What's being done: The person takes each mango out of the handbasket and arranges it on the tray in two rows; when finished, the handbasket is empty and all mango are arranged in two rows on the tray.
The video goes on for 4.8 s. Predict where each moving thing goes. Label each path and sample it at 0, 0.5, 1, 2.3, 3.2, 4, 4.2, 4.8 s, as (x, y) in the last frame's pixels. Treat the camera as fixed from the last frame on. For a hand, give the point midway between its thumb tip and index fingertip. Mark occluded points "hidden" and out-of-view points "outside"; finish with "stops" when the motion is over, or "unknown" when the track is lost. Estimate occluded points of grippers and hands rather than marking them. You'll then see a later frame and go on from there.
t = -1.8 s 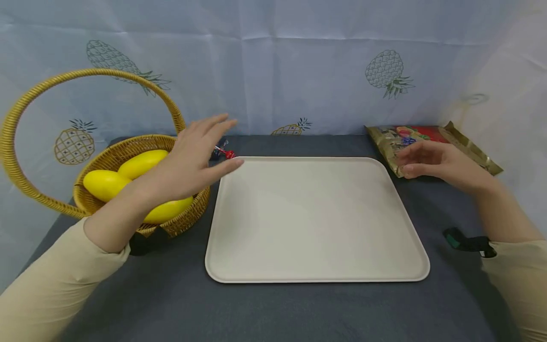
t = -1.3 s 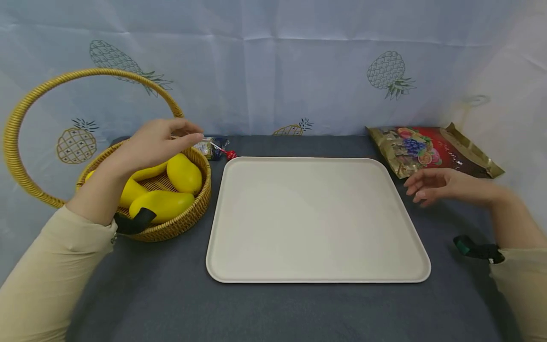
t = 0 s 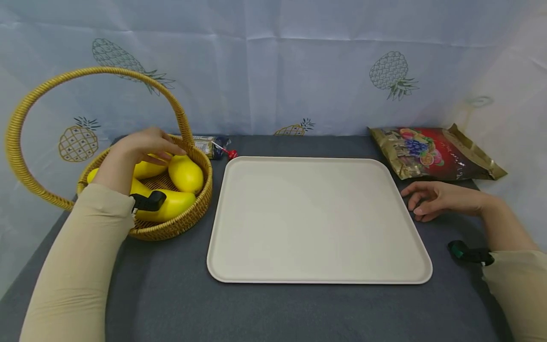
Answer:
yellow mango: (185, 174) (189, 177) (189, 177) (189, 173) (206, 145) (301, 142) (313, 149) (328, 166)
left hand: (177, 147) (182, 159) (187, 167) (185, 160) (201, 127) (299, 125) (311, 131) (329, 150)

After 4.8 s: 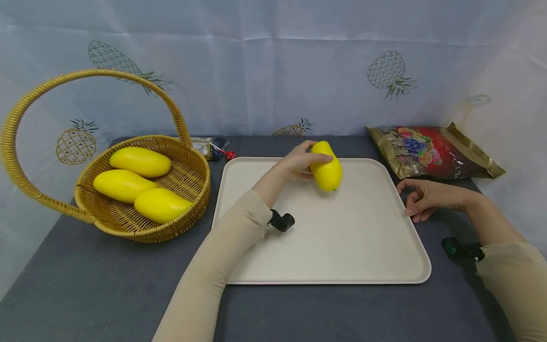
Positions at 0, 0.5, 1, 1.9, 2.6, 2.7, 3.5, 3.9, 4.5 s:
left hand: (327, 150) (333, 157) (330, 159) (330, 157) (318, 140) (318, 137) (297, 94) (255, 82) (203, 98)

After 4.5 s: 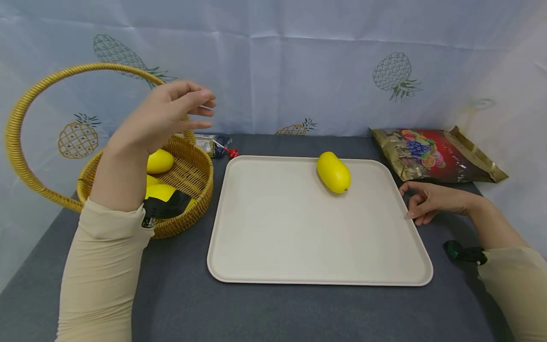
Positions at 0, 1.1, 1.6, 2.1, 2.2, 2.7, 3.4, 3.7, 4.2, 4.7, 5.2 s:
yellow mango: (157, 161) (157, 161) (157, 161) (147, 158) (150, 158) (157, 161) (162, 162) (163, 161) (167, 159) (178, 144) (232, 139)
left hand: (210, 95) (141, 109) (132, 120) (117, 125) (118, 127) (140, 143) (156, 146) (159, 145) (162, 144) (174, 131) (225, 123)

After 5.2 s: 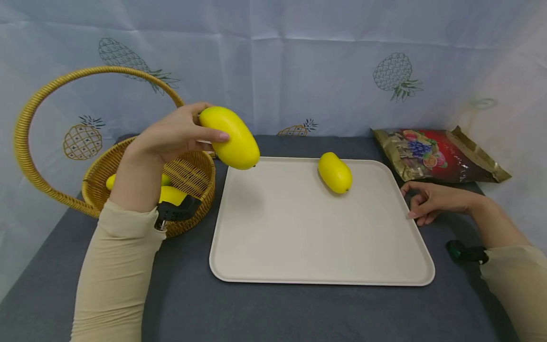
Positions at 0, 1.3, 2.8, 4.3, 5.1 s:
yellow mango: (230, 138) (300, 154) (304, 171) stops
left hand: (226, 124) (296, 145) (302, 161) (296, 152) (299, 121)

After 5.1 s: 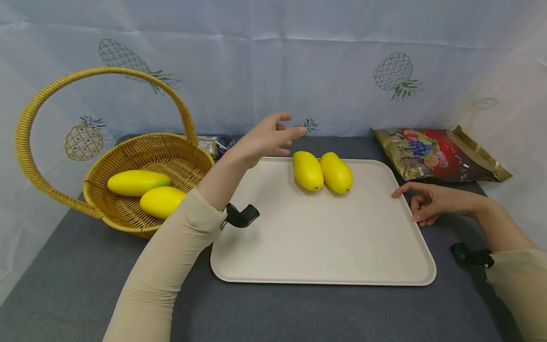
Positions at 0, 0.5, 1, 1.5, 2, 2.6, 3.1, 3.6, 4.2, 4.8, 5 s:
yellow mango: (138, 182) (138, 182) (138, 182) (138, 182) (138, 182) (138, 182) (134, 185) (141, 182) (148, 181) (155, 176) (154, 176)
left hand: (299, 121) (269, 101) (217, 94) (185, 113) (173, 128) (165, 153) (153, 169) (152, 175) (158, 178) (162, 170) (163, 173)

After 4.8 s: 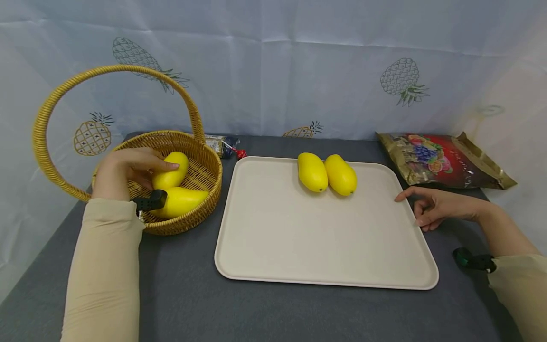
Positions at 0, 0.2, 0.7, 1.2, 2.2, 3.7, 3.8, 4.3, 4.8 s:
yellow mango: (170, 171) (169, 171) (171, 159) (190, 138) (302, 163) (353, 227) (353, 227) (358, 231) (361, 229)
left hand: (169, 167) (170, 170) (172, 149) (192, 125) (302, 150) (369, 227) (369, 229) (368, 230) (372, 227)

